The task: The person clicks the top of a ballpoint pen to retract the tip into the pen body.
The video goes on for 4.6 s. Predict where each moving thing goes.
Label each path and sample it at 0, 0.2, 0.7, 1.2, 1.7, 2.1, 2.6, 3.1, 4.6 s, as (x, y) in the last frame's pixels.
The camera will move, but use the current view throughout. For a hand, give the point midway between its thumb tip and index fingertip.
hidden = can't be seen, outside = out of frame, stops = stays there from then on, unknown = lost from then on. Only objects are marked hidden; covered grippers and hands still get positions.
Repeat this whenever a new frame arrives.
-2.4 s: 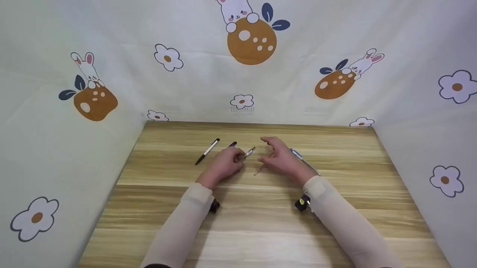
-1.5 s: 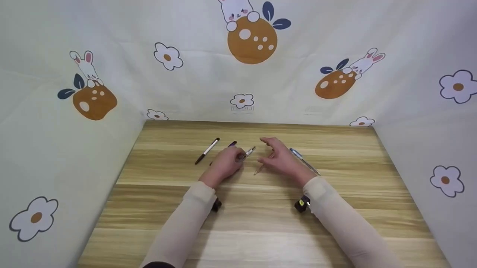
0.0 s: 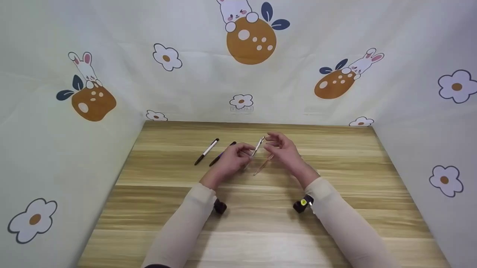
left hand: (250, 157) (251, 158) (255, 159) (257, 159) (259, 160) (259, 159) (258, 160) (259, 159) (254, 160)

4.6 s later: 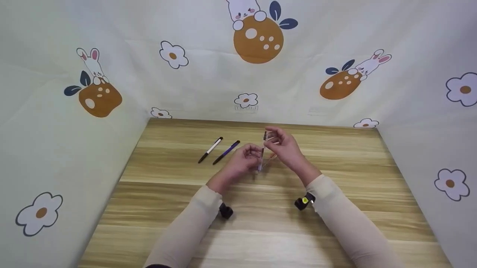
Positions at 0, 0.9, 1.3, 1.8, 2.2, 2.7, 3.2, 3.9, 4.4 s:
gray translucent pen: (262, 152) (252, 152) (248, 153) (244, 153) (241, 153) stops
left hand: (258, 159) (247, 159) (243, 160) (238, 160) (236, 160) stops
right hand: (262, 138) (260, 142) (260, 143) (258, 144) stops

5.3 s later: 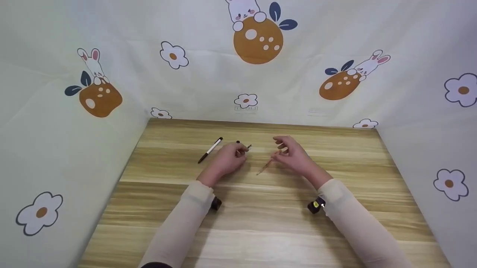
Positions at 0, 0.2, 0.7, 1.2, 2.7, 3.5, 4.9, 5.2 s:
orange pen: (269, 162) (269, 162) (269, 162) (269, 162) (270, 160) (275, 159) (281, 151) (280, 152)
left hand: (244, 156) (248, 157) (257, 159) (263, 162) (264, 167) (269, 165) (275, 162) (276, 163)
right hand: (271, 149) (275, 152) (285, 155) (290, 156) (293, 159) (295, 156) (283, 139) (282, 138)

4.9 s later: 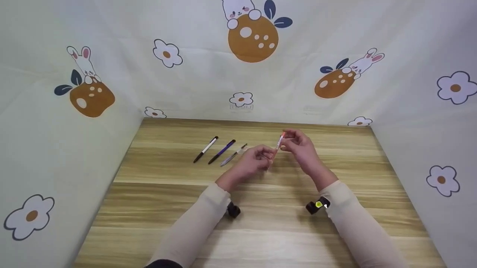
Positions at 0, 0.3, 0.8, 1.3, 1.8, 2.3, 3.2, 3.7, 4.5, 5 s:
orange pen: (277, 150) (276, 151) (277, 151) (277, 151) (276, 153) (277, 153) (277, 153) (276, 153) (266, 154) (259, 155)
left hand: (271, 161) (272, 161) (272, 163) (272, 163) (273, 163) (273, 163) (273, 163) (270, 163) (262, 164) (254, 164)

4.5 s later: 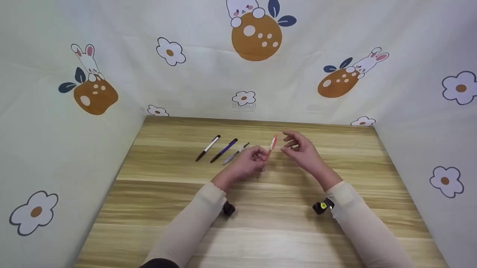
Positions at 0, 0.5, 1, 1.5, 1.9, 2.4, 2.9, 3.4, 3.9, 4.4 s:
orange pen: (268, 153) (261, 154) (257, 154) (254, 154) (252, 155) stops
left hand: (264, 163) (257, 163) (252, 162) (248, 162) (247, 160) stops
right hand: (279, 143) (282, 144) (283, 146) (285, 148) (286, 148) (286, 149) (286, 151) stops

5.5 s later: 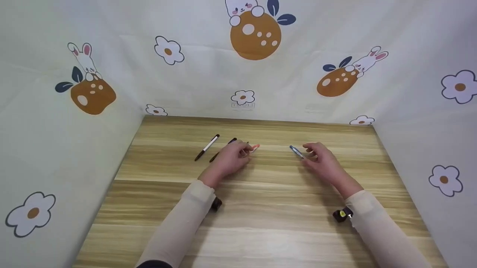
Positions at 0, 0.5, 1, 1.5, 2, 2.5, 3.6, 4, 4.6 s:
light blue pen: (304, 158) (304, 158) (304, 158) (306, 158) (305, 158) (303, 158) (291, 153) (284, 154) (275, 156)
left hand: (248, 157) (248, 157) (248, 158) (248, 158) (248, 158) (247, 157) (254, 156) (261, 150) (269, 144)
right hand: (301, 156) (302, 158) (303, 162) (302, 162) (302, 163) (301, 163) (288, 160) (281, 162) (271, 166)

